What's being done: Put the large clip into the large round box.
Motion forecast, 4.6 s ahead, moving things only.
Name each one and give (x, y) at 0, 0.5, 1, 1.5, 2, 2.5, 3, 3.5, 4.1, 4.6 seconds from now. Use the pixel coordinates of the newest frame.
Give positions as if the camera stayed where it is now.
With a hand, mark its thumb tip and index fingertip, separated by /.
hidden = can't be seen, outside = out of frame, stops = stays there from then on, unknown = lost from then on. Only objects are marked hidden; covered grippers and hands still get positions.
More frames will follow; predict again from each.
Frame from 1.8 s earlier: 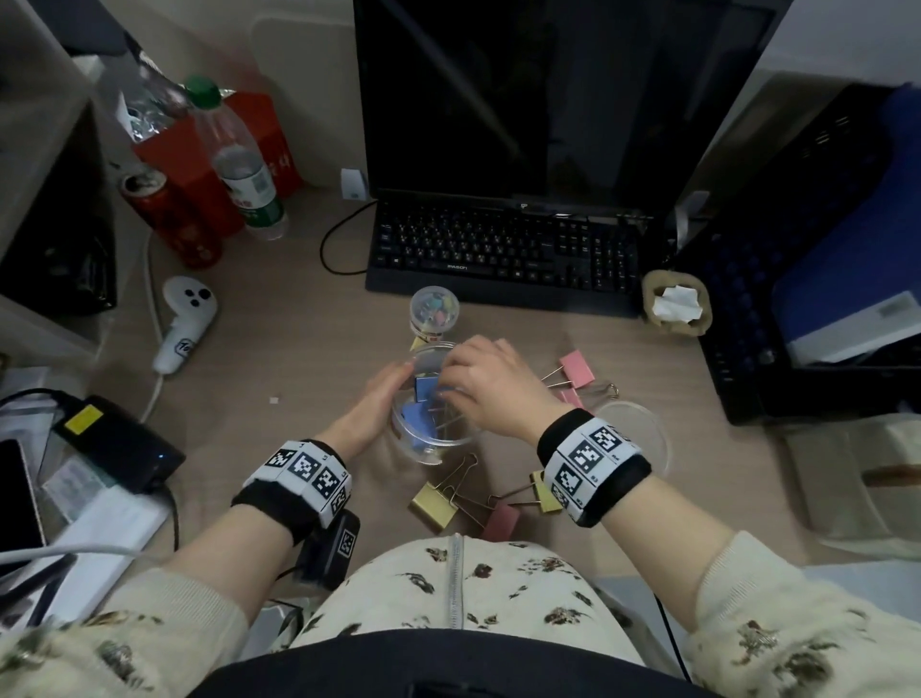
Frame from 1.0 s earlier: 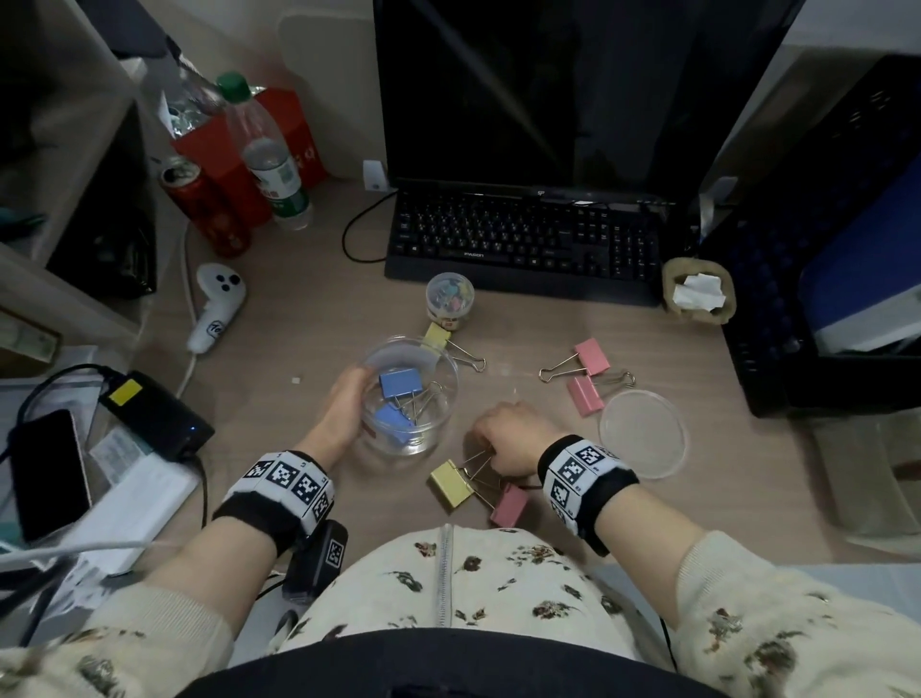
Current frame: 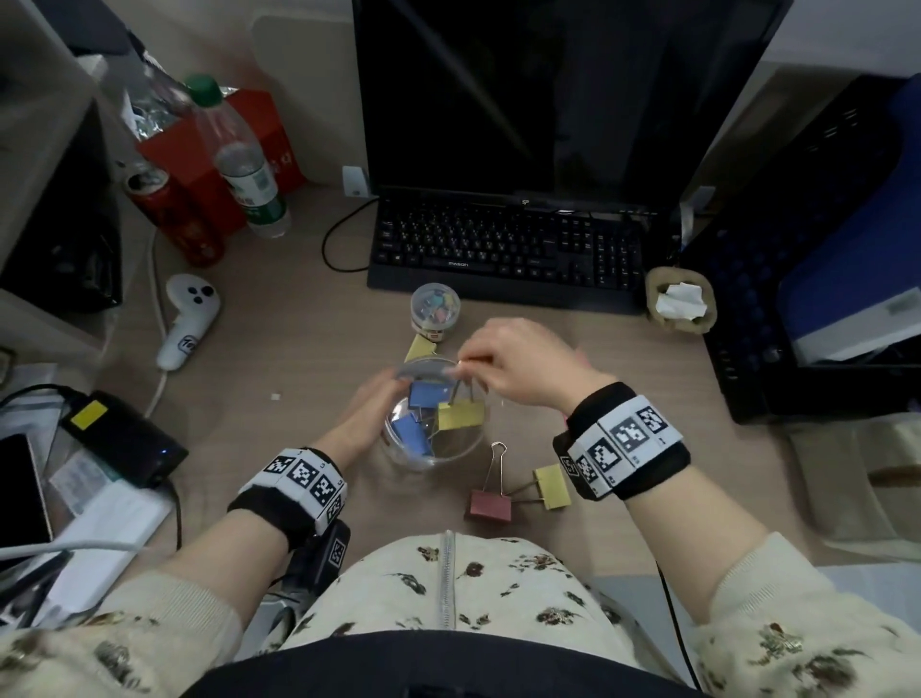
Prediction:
large clear round box: (436, 413) (451, 425) (431, 412) (440, 416) (452, 411) (448, 406) (441, 398) (399, 391) (388, 396) (410, 396)
yellow binder clip: (460, 414) (478, 445) (452, 434) (461, 441) (467, 434) (450, 429) (434, 424) (389, 416) (378, 419) (402, 423)
yellow binder clip: (551, 486) (551, 486) (551, 486) (551, 463) (557, 362) (509, 388) (466, 410) (424, 400) (411, 406) (432, 407)
blue binder clip: (429, 394) (428, 397) (427, 399) (436, 403) (439, 397) (443, 389) (434, 385) (395, 376) (386, 381) (397, 384)
left hand: (415, 370)/(430, 370) (436, 370)/(456, 381) (414, 362)/(423, 373) (410, 377)/(428, 385) (420, 366)/(440, 370) (439, 355)/(447, 360) (412, 356)/(424, 371) (368, 361)/(382, 361) (357, 364)/(374, 365) (377, 358)/(396, 365)
right hand: (450, 367)/(466, 378) (435, 404)/(435, 401) (523, 424)/(516, 410) (553, 485)/(547, 445) (528, 368)/(542, 347) (449, 370)/(485, 358) (472, 331)/(474, 361) (449, 397)/(452, 363) (452, 388)/(471, 400) (460, 356)/(478, 395)

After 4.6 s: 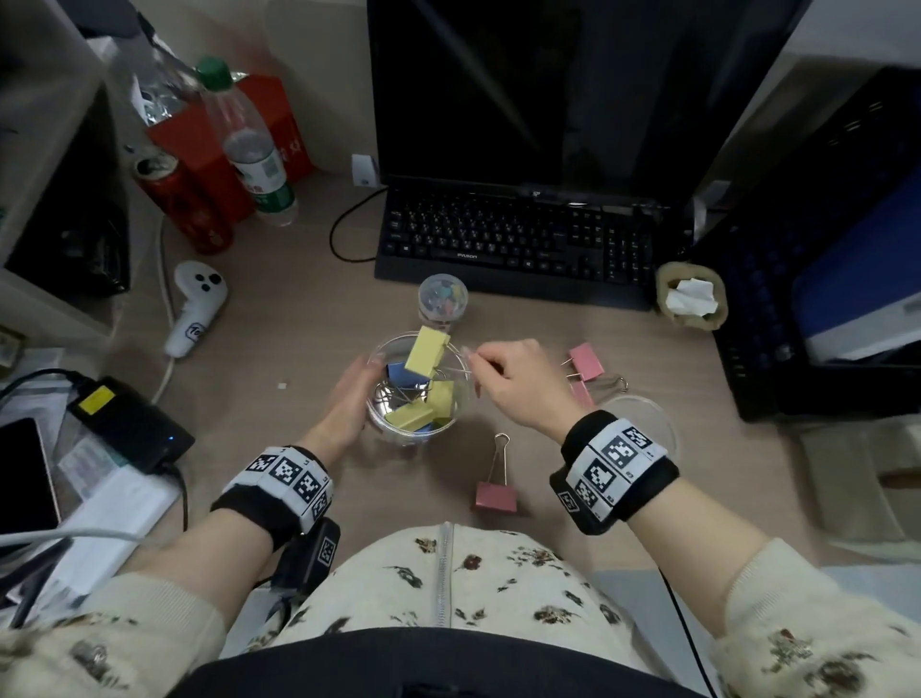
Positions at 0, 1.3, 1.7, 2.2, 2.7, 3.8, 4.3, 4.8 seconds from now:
large clear round box: (417, 387) (442, 393) (441, 392) (446, 392) (458, 421) (434, 409) (439, 427) (454, 424)
yellow binder clip: (410, 414) (437, 419) (435, 419) (439, 420) (449, 439) (424, 433) (428, 452) (443, 449)
yellow binder clip: (440, 399) (470, 402) (469, 401) (473, 407) (483, 439) (462, 421) (469, 443) (485, 441)
yellow binder clip: (426, 351) (416, 392) (416, 391) (420, 391) (437, 403) (407, 409) (413, 429) (427, 425)
pink binder clip: (581, 391) hidden (564, 376) (532, 333) (458, 374) (439, 390) (445, 410) (459, 407)
pink binder clip: (495, 496) (495, 496) (495, 496) (495, 496) (495, 496) (495, 496) (501, 451) (530, 418)
pink binder clip: (586, 361) (557, 370) (546, 369) stops
blue binder clip: (404, 376) (440, 374) (438, 373) (443, 375) hidden hidden hidden hidden
left hand: (385, 349)/(403, 356) (406, 364)/(425, 364) (408, 360)/(422, 363) (415, 356)/(429, 367) (439, 371)/(455, 378) (396, 376)/(414, 388) (410, 393)/(420, 406) (418, 388)/(433, 404)
right hand: (469, 348)/(487, 388) (550, 415)/(558, 391) (556, 383)/(559, 357) (507, 323)/(496, 303) (440, 373)/(438, 376) (520, 454)/(496, 409) (544, 472)/(538, 460) (563, 408)/(568, 419)

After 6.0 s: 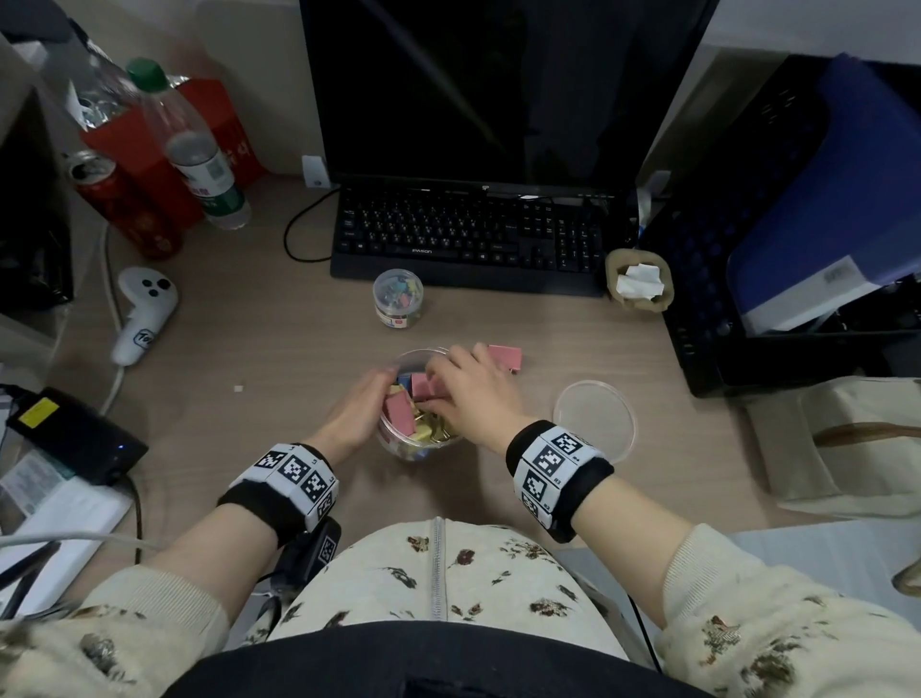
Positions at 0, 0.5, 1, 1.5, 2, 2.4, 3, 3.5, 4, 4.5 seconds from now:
large clear round box: (420, 407) (410, 384) (411, 384) (413, 389) (417, 391) (415, 393) (410, 395) (411, 395) (419, 398) (415, 405)
yellow binder clip: (419, 430) (399, 409) (398, 409) (402, 412) (410, 414) (414, 413) hidden hidden hidden hidden
pink binder clip: (427, 386) (412, 366) (412, 366) (413, 371) (417, 372) (417, 374) hidden hidden hidden hidden
pink binder clip: (400, 412) (384, 370) (384, 368) (388, 375) (392, 379) (392, 382) (394, 383) (393, 384) (401, 400) (397, 396)
pink binder clip: (505, 357) (498, 357) (489, 376) (494, 356) (482, 340) (419, 355) (424, 372) (424, 372) (429, 383) (414, 384)
left hand: (393, 360)/(405, 377) (376, 350)/(395, 370) (374, 351)/(389, 364) (375, 349)/(393, 366) (376, 356)/(389, 375) (381, 356)/(400, 378) (381, 361)/(399, 383) (383, 359)/(399, 387) (399, 384)/(398, 376) (418, 427)/(401, 378)
right hand: (424, 399)/(434, 374) (491, 384)/(503, 357) (499, 405)/(495, 380) (506, 374)/(501, 366) (508, 327)/(499, 319) (438, 350)/(426, 347) (409, 404)/(420, 366) (416, 406)/(413, 376) (440, 388)/(433, 376) (432, 386)/(425, 370)

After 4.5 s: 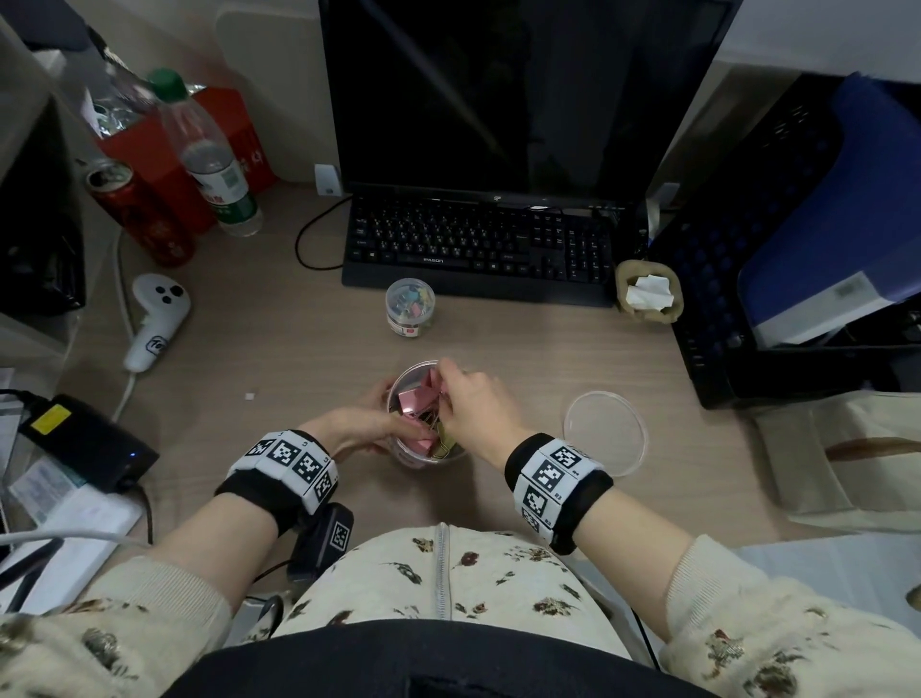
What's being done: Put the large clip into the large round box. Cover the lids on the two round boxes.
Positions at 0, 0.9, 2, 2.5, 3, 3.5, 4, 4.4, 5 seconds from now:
large clear round box: (427, 414) (427, 412) (443, 394) (442, 392) (437, 387) (432, 391) (437, 389) (436, 389) (429, 384)
large clear round lid: (604, 433) (604, 433) (588, 412) (543, 417) (522, 322) (434, 354) (443, 375) (437, 375) (431, 365)
pink binder clip: (412, 406) (407, 397) (422, 389) (424, 389) (420, 388) (418, 387) (416, 387) (416, 388) hidden
pink binder clip: (427, 394) (434, 390) (450, 370) (448, 368) (442, 364) (441, 365) (441, 365) (440, 365) hidden
left hand: (431, 437)/(413, 387) (426, 410)/(418, 397) (409, 359)/(414, 366) (413, 360)/(418, 372) (418, 372)/(416, 369) (390, 333)/(418, 368) (396, 334)/(407, 351) (409, 355)/(410, 358) (412, 354)/(411, 368)
right hand: (446, 396)/(439, 380) (448, 402)/(437, 370) (521, 451)/(541, 374) (503, 449)/(525, 374) (472, 351)/(526, 283) (409, 406)/(445, 324) (445, 435)/(473, 345) (437, 433)/(453, 336) (409, 432)/(414, 336)

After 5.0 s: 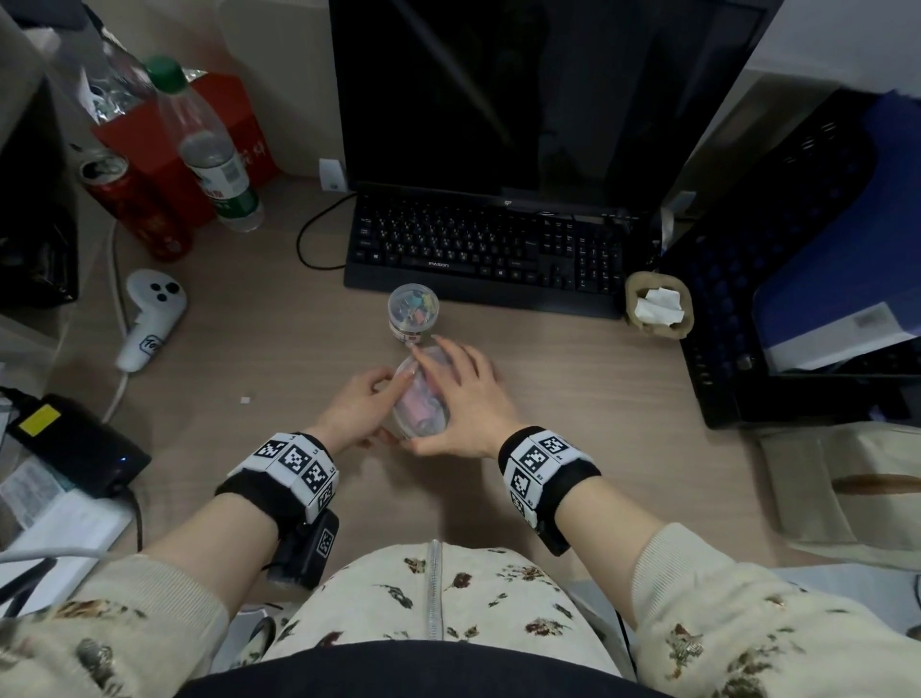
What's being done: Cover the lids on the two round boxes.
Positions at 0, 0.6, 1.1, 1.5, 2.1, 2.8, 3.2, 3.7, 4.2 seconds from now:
large clear round box: (430, 397) (428, 395) (433, 395) (431, 395) (432, 401) (430, 404) (460, 412) (473, 345) (481, 318)
large clear round lid: (433, 389) (431, 388) (436, 388) (434, 390) (434, 395) (432, 398) (463, 403) (475, 337) (484, 311)
left hand: (414, 367)/(412, 380) (413, 361)/(405, 389) (416, 358)/(398, 394) (423, 354)/(403, 394) (420, 357)/(426, 356) (416, 362)/(430, 359) (393, 370)/(380, 339) (418, 332)/(415, 290) (435, 321)/(425, 287)
right hand: (407, 447)/(416, 347) (399, 433)/(425, 345) (397, 438)/(430, 343) (395, 442)/(433, 345) (399, 448)/(426, 345) (401, 448)/(426, 347) (452, 463)/(448, 353) (471, 379)/(469, 285) (456, 350)/(468, 284)

